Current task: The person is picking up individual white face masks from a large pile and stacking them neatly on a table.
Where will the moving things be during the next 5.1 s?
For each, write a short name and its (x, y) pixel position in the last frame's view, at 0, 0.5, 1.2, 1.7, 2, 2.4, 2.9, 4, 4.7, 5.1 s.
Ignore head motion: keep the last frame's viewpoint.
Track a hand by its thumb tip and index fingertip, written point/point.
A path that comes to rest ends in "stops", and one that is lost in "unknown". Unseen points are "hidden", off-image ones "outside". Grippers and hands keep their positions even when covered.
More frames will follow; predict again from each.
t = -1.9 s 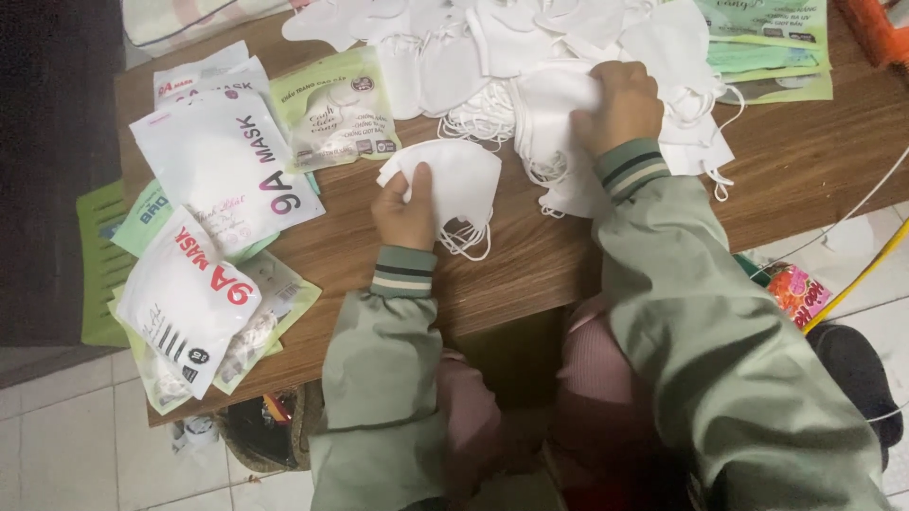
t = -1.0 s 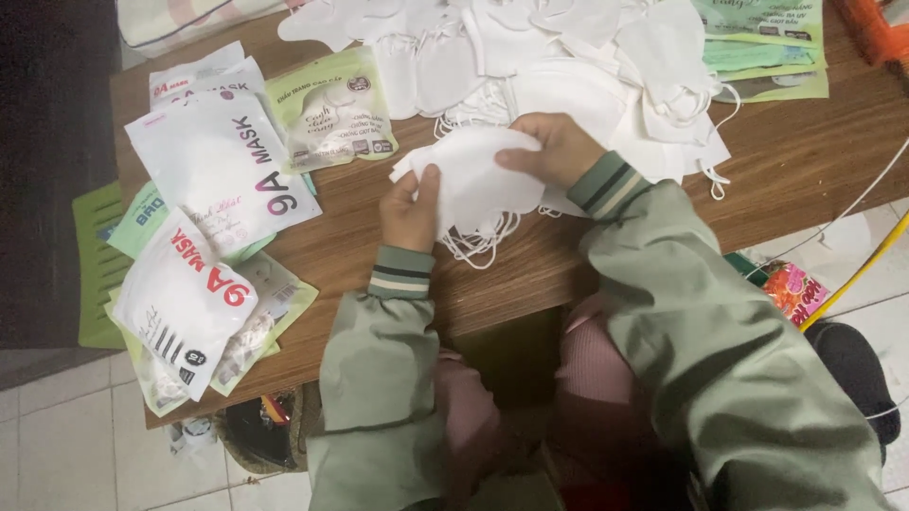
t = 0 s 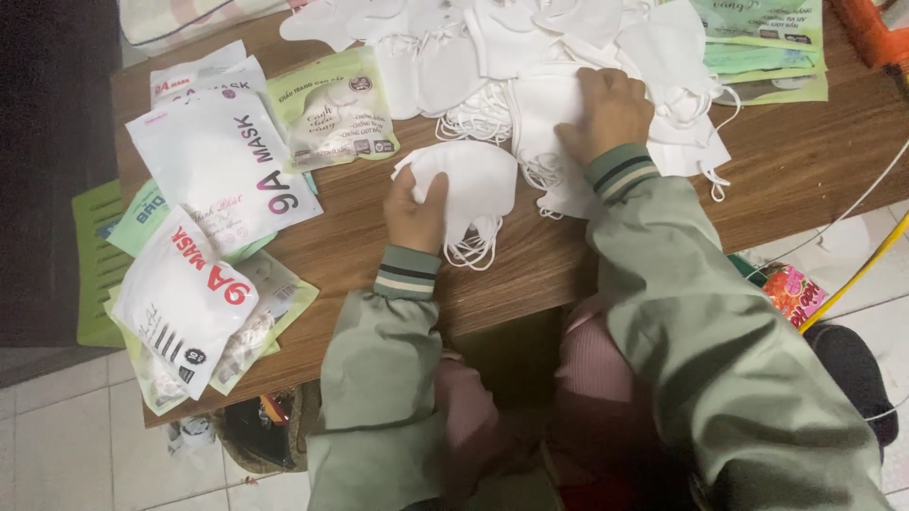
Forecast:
white face mask: (554, 111) (551, 111) (517, 142) (465, 183) (467, 184) (470, 186) (469, 187) hidden hidden hidden
white face mask: hidden hidden hidden (556, 103) (556, 103) (546, 110) (546, 106) (465, 186) stops
left hand: (440, 179)/(432, 161) (448, 185)/(452, 169) (434, 172)/(433, 161) (431, 170)/(433, 164) (437, 171)/(444, 171) stops
right hand: (569, 125)/(583, 73) (573, 118)/(574, 91) (535, 114)/(542, 104) (497, 142)/(500, 131) (558, 128)/(560, 83) (569, 123)/(572, 101) (577, 108)/(578, 95) (572, 106)/(564, 79) (565, 127)/(565, 104) (565, 128)/(567, 105)

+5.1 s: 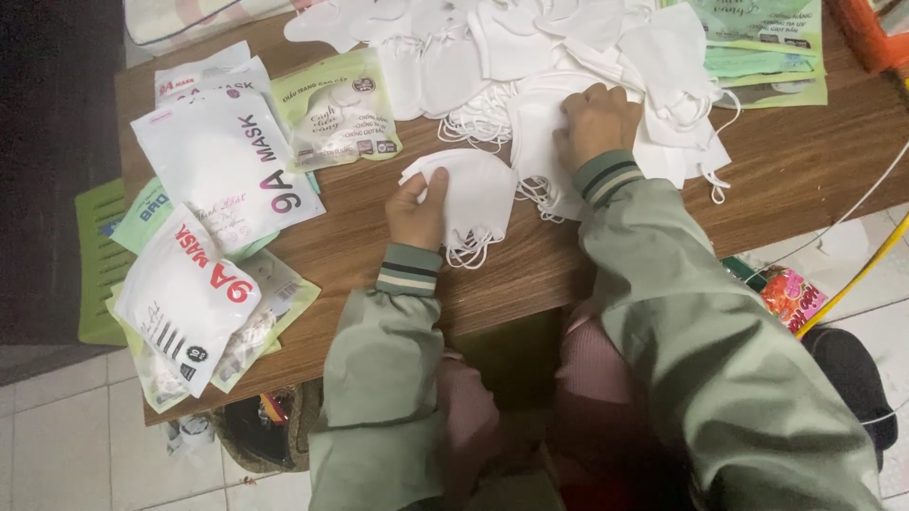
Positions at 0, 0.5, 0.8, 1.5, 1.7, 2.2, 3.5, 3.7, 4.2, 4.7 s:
stack of white face masks: (466, 194) (464, 195) (459, 195) (484, 207) (485, 210) (473, 205) stops
white face mask: (543, 119) (542, 120) (526, 131) (490, 200) (489, 203) (476, 198) hidden hidden hidden hidden
white face mask: hidden hidden hidden (562, 111) (562, 111) (545, 122) (485, 204) (482, 203) stops
white face mask: hidden hidden hidden hidden hidden hidden (558, 107) (558, 107) (543, 122) (530, 116)
left hand: (439, 173)/(444, 172) (438, 175)/(443, 173) (430, 173)/(435, 172) (453, 175)/(456, 172) (456, 178)/(459, 175) (446, 178)/(455, 178) (444, 171)/(451, 176) (451, 180)/(452, 179) (452, 183)/(459, 183) (445, 179)/(452, 179)
right hand: (566, 129)/(569, 106) (567, 120)/(568, 113) (549, 115)/(550, 90) (498, 179)/(493, 164) (492, 183)/(489, 170) (560, 139)/(566, 104) (489, 175)/(488, 170) (492, 160)/(490, 156) (565, 122)/(566, 100) (564, 92)/(570, 82)

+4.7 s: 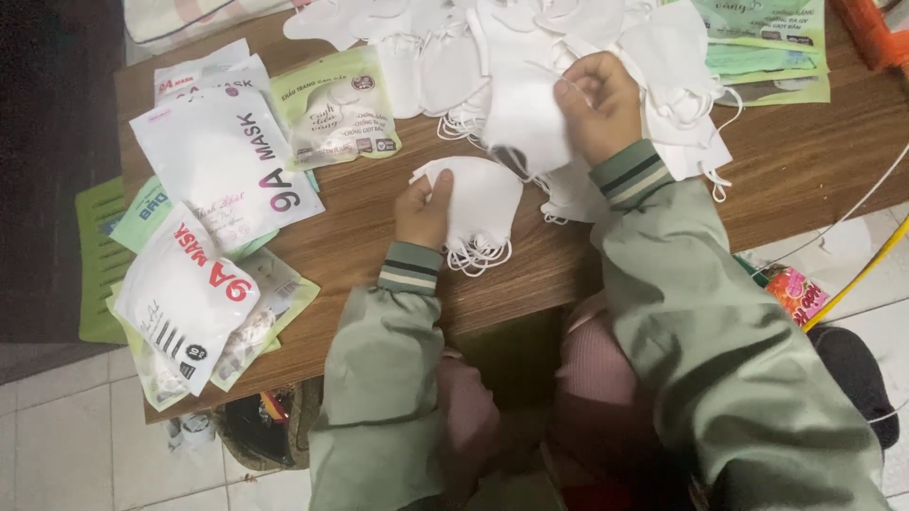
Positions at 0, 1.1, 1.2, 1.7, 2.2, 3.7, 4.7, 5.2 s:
white face mask: (528, 114) (480, 195) (481, 194) (479, 195) (464, 196) hidden hidden hidden
white face mask: hidden (541, 114) (541, 114) (542, 117) (521, 123) (485, 194) stops
left hand: (444, 177)/(451, 177) (444, 175)/(453, 178) (443, 177)/(452, 178) (443, 178)/(450, 177) (434, 175)/(442, 179) (455, 188)/(425, 136) (458, 189)/(465, 175) (455, 189)/(461, 175)
right hand: (562, 89)/(569, 79) (545, 130)/(545, 110) (564, 129)/(569, 90) (571, 105)/(573, 96) (550, 102)/(548, 86) (582, 121)/(585, 89) (584, 105)/(587, 105) (576, 126)/(589, 90)

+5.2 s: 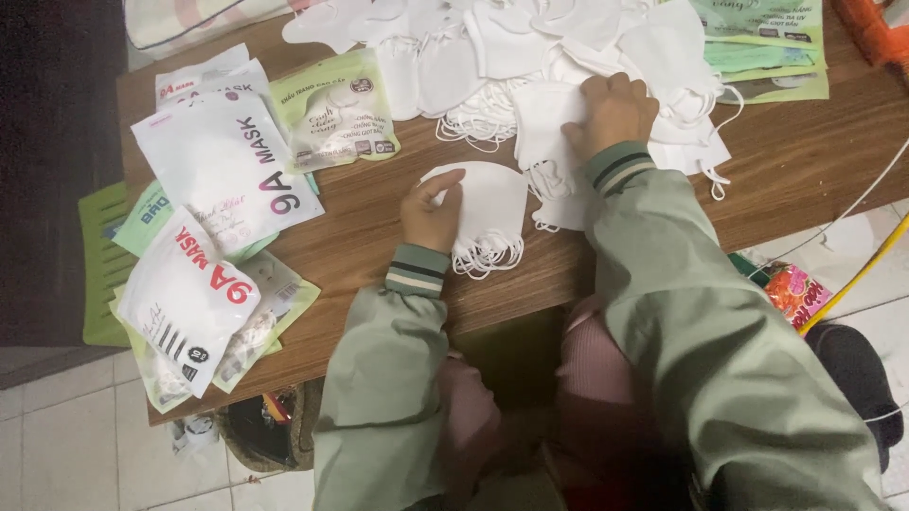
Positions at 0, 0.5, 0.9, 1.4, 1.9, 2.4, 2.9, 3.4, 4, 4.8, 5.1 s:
stack of white face masks: (479, 207) (478, 207) (474, 207) (480, 208) (476, 206) (468, 200) (459, 202) (482, 205) (473, 201) (469, 207) (470, 198)
white face mask: (548, 119) (551, 119) (526, 133) (487, 177) (483, 191) (476, 187) (504, 154) (491, 190) (476, 193) hidden hidden
white face mask: hidden hidden hidden (557, 100) (557, 100) (557, 100) (557, 100) (557, 100) (550, 122) (480, 179) (474, 183)
left hand: (455, 189)/(460, 175) (455, 189)/(462, 176) (447, 171)/(445, 175) (437, 168)/(445, 171) (429, 170)/(439, 170) (415, 173)/(423, 168) (423, 174)/(426, 167) (437, 166)/(448, 174) (448, 177)/(449, 177) (426, 167)/(431, 162) (433, 167)/(436, 160)
right hand: (576, 126)/(588, 90) (583, 110)/(602, 48) (557, 102)/(556, 85) (511, 147)/(508, 132) (507, 174)/(500, 153) (516, 168)/(514, 146) (536, 127)/(532, 113) (516, 152)/(513, 145) (577, 135)/(582, 85) (509, 153)/(507, 146) (495, 160)/(495, 153)

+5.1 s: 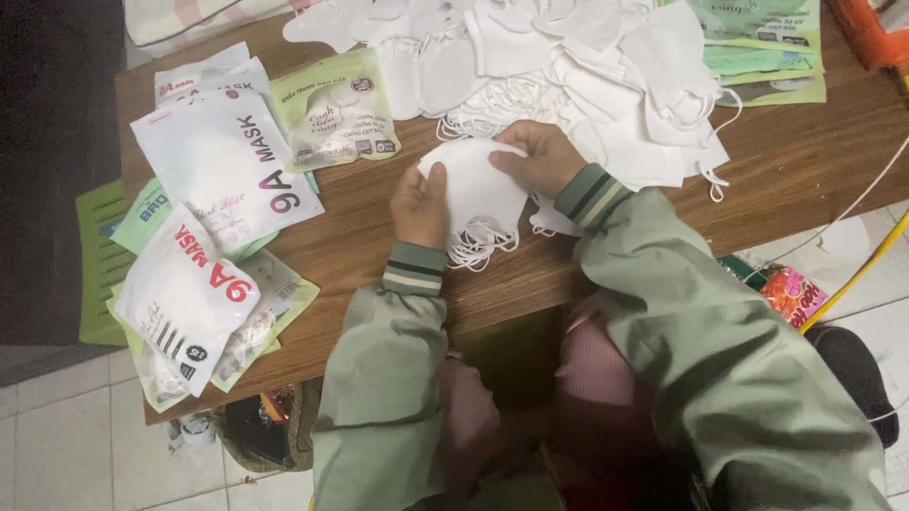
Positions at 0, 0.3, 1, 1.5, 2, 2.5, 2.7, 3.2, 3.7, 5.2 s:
stack of white face masks: (470, 196) (469, 192) (462, 181) (457, 183) (458, 193) (437, 178) (427, 178) (422, 170) (434, 172) (473, 194)
white face mask: (554, 217) (554, 217) (565, 183) (565, 146) (518, 197) (450, 169) (440, 168) (437, 160) (450, 163) hidden
small bunch of white face masks: hidden hidden hidden hidden hidden (493, 201) (486, 207) (476, 222) (569, 131) (592, 143)
white face mask: hidden hidden hidden hidden hidden hidden hidden hidden (549, 124) (477, 187)
left hand: (433, 164)/(436, 157) (435, 163)/(402, 136) (445, 172)/(448, 154) (440, 174)/(443, 156) (485, 172)/(477, 170) (411, 166)/(398, 154) (397, 165)/(337, 133) (394, 169)/(388, 148) (407, 175)/(404, 153) (443, 173)/(447, 170)
right hand: (496, 157)/(495, 151) (475, 174)/(476, 142) (613, 160)/(629, 157) (589, 128)/(589, 116) (520, 154)/(511, 154) (503, 141)/(503, 135) (475, 172)/(486, 151) (465, 215)/(470, 185) (592, 131)/(598, 82) (550, 138)/(553, 102)

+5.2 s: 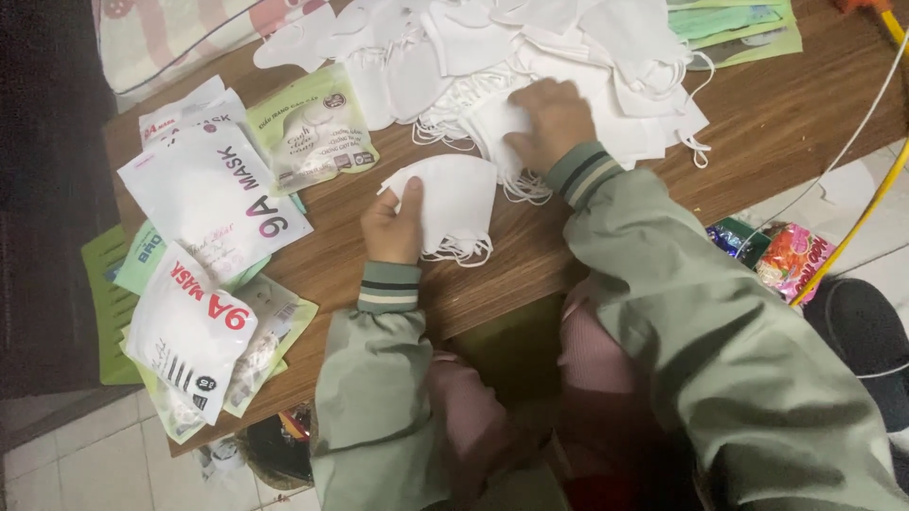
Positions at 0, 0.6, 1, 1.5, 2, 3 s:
white face mask: (449, 194) (446, 194) (442, 197) (439, 210) hidden hidden
white face mask: (497, 125) (505, 130) (488, 146) (481, 165) (458, 198) (450, 198)
right hand: (516, 135)/(513, 99) (533, 100)/(529, 93) (503, 110)/(505, 113) (486, 132)/(483, 129) (469, 162)/(469, 158) (535, 128)/(531, 96)

